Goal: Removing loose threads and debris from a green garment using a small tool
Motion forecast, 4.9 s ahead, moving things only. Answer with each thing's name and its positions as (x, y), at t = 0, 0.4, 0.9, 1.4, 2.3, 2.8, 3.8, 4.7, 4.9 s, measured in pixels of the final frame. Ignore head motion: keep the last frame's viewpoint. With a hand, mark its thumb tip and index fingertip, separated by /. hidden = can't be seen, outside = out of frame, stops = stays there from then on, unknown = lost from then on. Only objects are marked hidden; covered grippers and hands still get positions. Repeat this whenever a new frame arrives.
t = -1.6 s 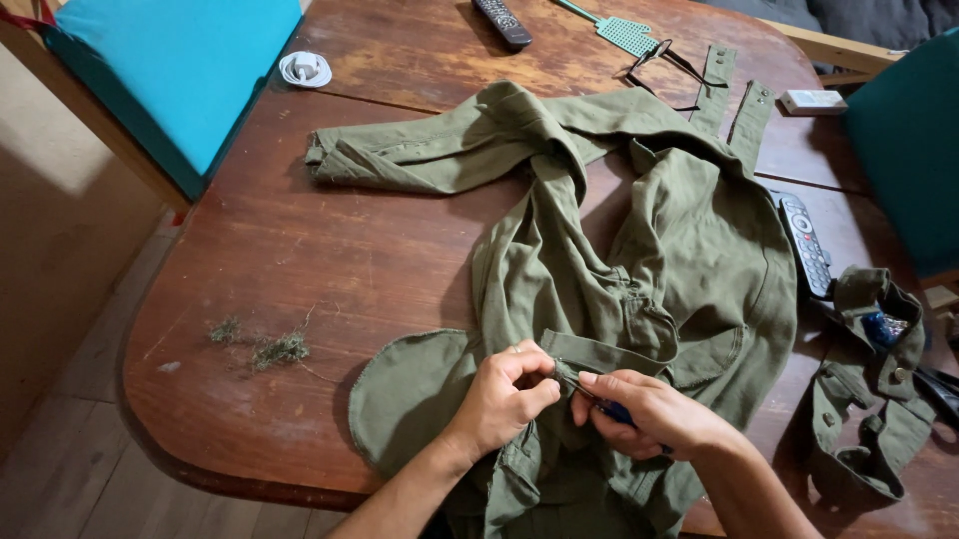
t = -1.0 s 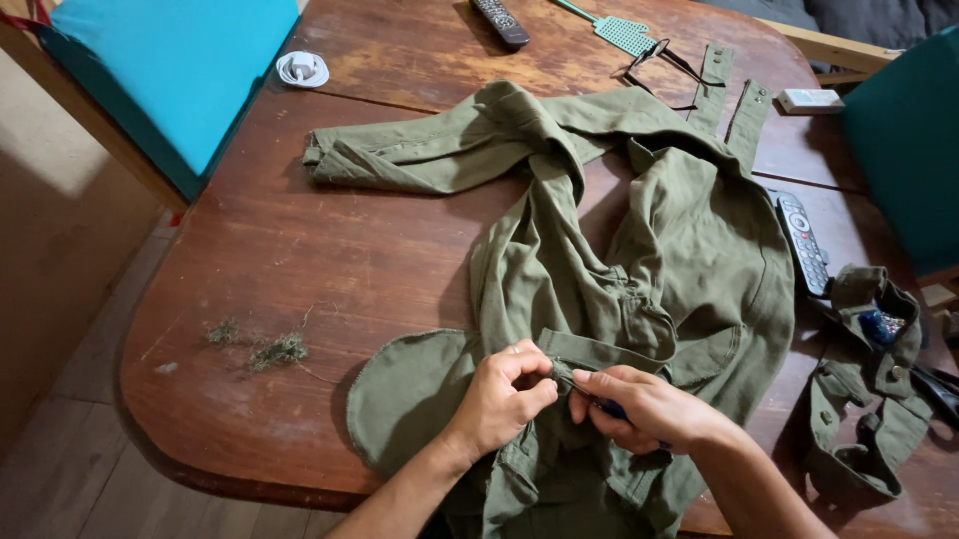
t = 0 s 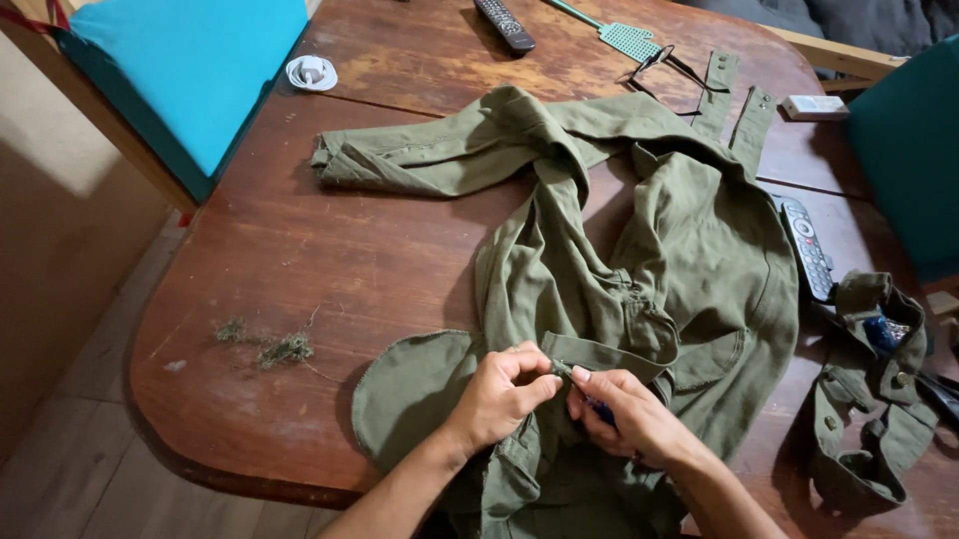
left hand: (560, 379)/(550, 392) (559, 382)/(550, 393) (556, 380)/(552, 390) (554, 373)/(548, 387) (564, 380)/(560, 391) (563, 381)/(556, 393) (550, 374)/(547, 389) (559, 409)/(578, 392) (554, 401)/(566, 397)
right hand: (580, 371)/(574, 415) (571, 369)/(584, 416) (587, 374)/(589, 422) (588, 378)/(588, 424) (587, 372)/(588, 419) (582, 368)/(585, 415) (566, 408)/(600, 429) (543, 427)/(592, 413) (556, 423)/(588, 415)

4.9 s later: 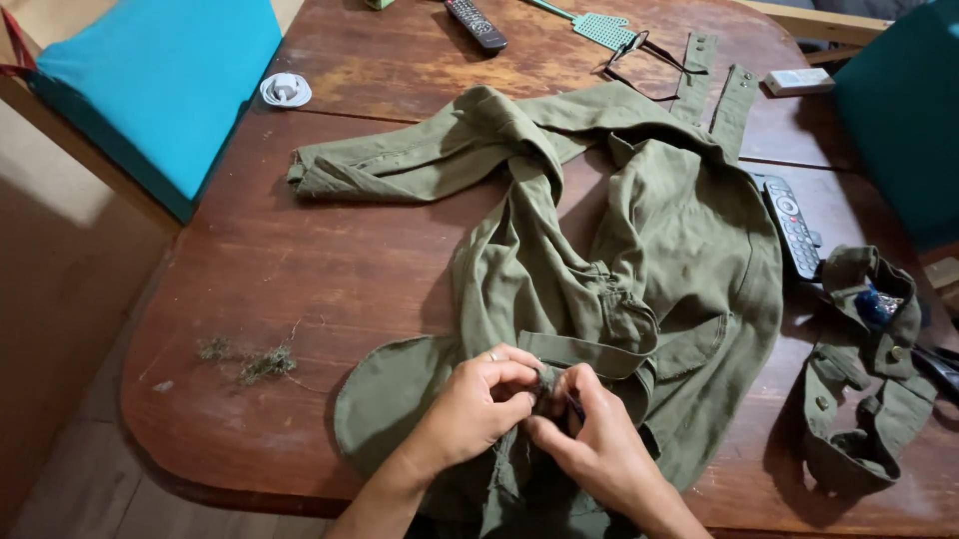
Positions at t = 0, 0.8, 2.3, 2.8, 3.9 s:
blue thread snips: (574, 407) (589, 406) (593, 402) (584, 410) (589, 398)
left hand: (527, 399)/(540, 393) (533, 403)/(531, 392) (538, 391)/(520, 403) (541, 395)/(528, 411) (544, 393)/(526, 408)
right hand: (532, 421)/(564, 410) (556, 411)/(560, 407) (549, 409)/(553, 408) (545, 409)/(547, 417) (552, 401)/(551, 407)

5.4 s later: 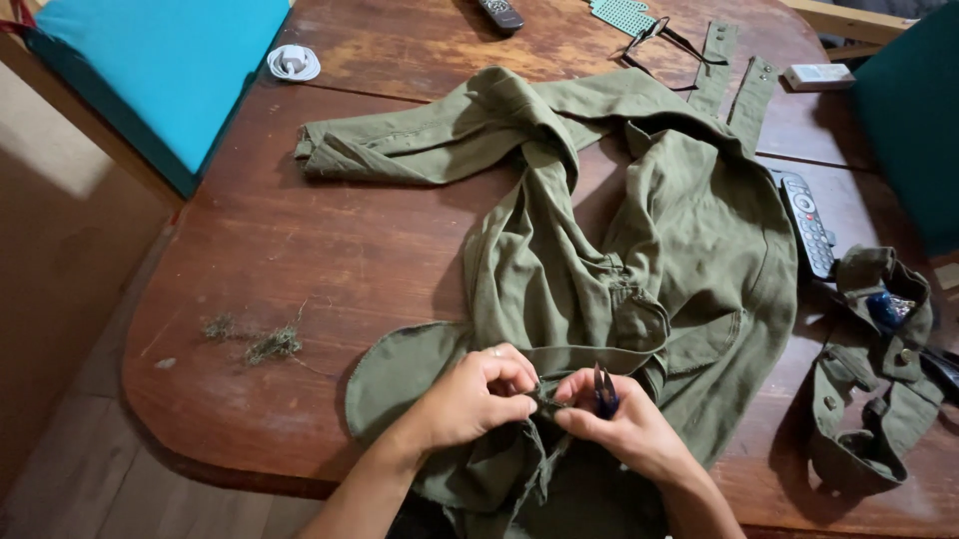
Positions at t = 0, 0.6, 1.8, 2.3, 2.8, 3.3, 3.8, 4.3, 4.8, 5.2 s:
blue thread snips: (604, 394) (616, 424) (575, 454) (565, 446) (579, 437) (591, 434) (595, 444) (609, 430) (623, 371) (748, 439)
left hand: (534, 407)/(528, 403) (534, 408)/(530, 410) (514, 383)/(519, 375) (515, 381)/(520, 374) (505, 397)/(491, 384) (544, 448)/(513, 437) (531, 453)/(532, 444) (513, 434)/(518, 427) (594, 497)/(571, 401) (582, 482)/(573, 398)
right hand: (556, 414)/(560, 402) (562, 435)/(568, 434) (517, 463)/(522, 411) (512, 455)/(530, 391) (519, 451)/(547, 373) (543, 436)/(551, 393) (551, 446)/(579, 456) (556, 429)/(583, 438) (602, 386)/(577, 342) (746, 446)/(714, 436)

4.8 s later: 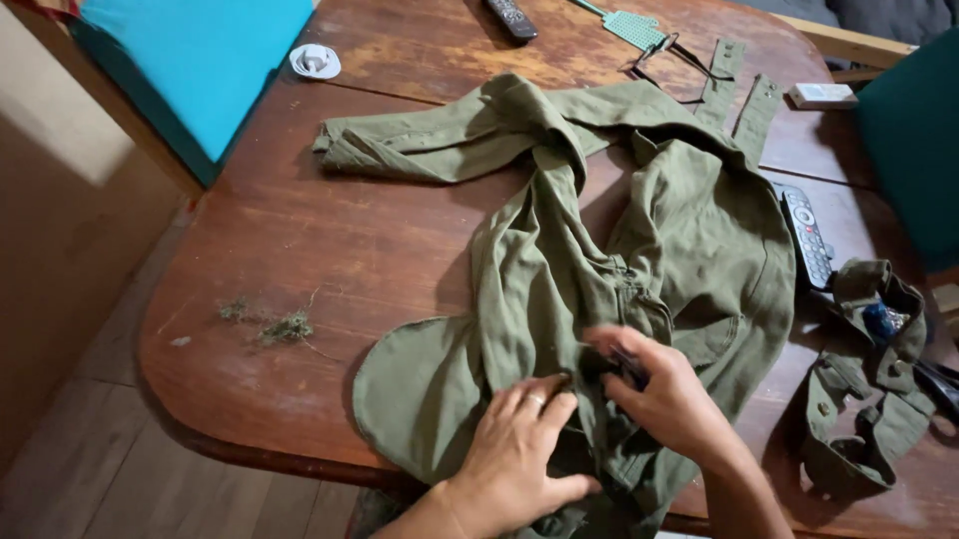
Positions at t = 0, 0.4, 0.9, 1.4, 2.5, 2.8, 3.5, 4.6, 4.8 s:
olive green garment: (604, 280) (621, 290) (619, 289) (627, 291) (612, 293) (608, 292) (628, 287) (623, 283) (622, 281)
blue thread snips: (626, 367) (745, 441) (737, 449) (635, 470) (634, 465) (659, 350) (770, 431) (579, 506) (583, 505)
left hand: (594, 487)/(575, 393) (583, 473)/(577, 391) (575, 442)/(578, 436) (585, 484)/(587, 457) (538, 472)/(536, 418) (442, 499)/(440, 407) (442, 352)/(482, 331) (526, 443)/(512, 453) (522, 451)/(507, 456)
right hand: (606, 381)/(583, 337) (743, 448)/(712, 437) (718, 436)/(696, 434) (604, 472)/(595, 446) (599, 513)/(598, 440) (618, 354)/(675, 312) (710, 421)/(745, 384) (554, 465)/(546, 508) (559, 461)/(547, 501)

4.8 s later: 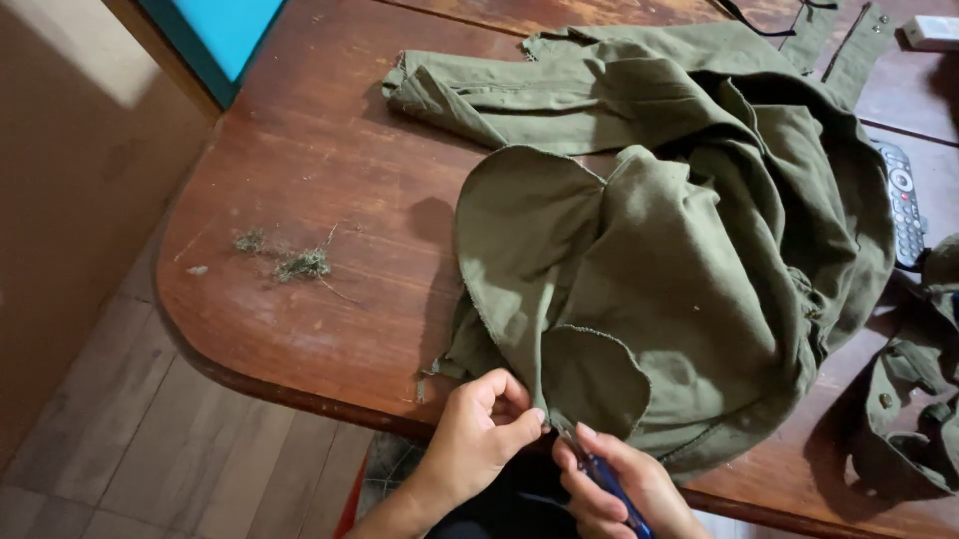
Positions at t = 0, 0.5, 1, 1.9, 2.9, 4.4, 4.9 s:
blue thread snips: (602, 475) (596, 471) (593, 473) (630, 450) (604, 475) (584, 467) (617, 435)
left hand: (542, 413)/(526, 416) (543, 416)/(528, 418) (542, 419)/(528, 424) (562, 424)/(521, 427) (533, 419)/(526, 422) (532, 422)/(518, 424) (522, 416)/(506, 419)
right hand: (581, 427)/(564, 466) (570, 429)/(565, 464) (566, 430)/(563, 467) (623, 399)/(599, 445) (577, 426)/(568, 470) (555, 426)/(559, 462) (599, 388)/(596, 418)

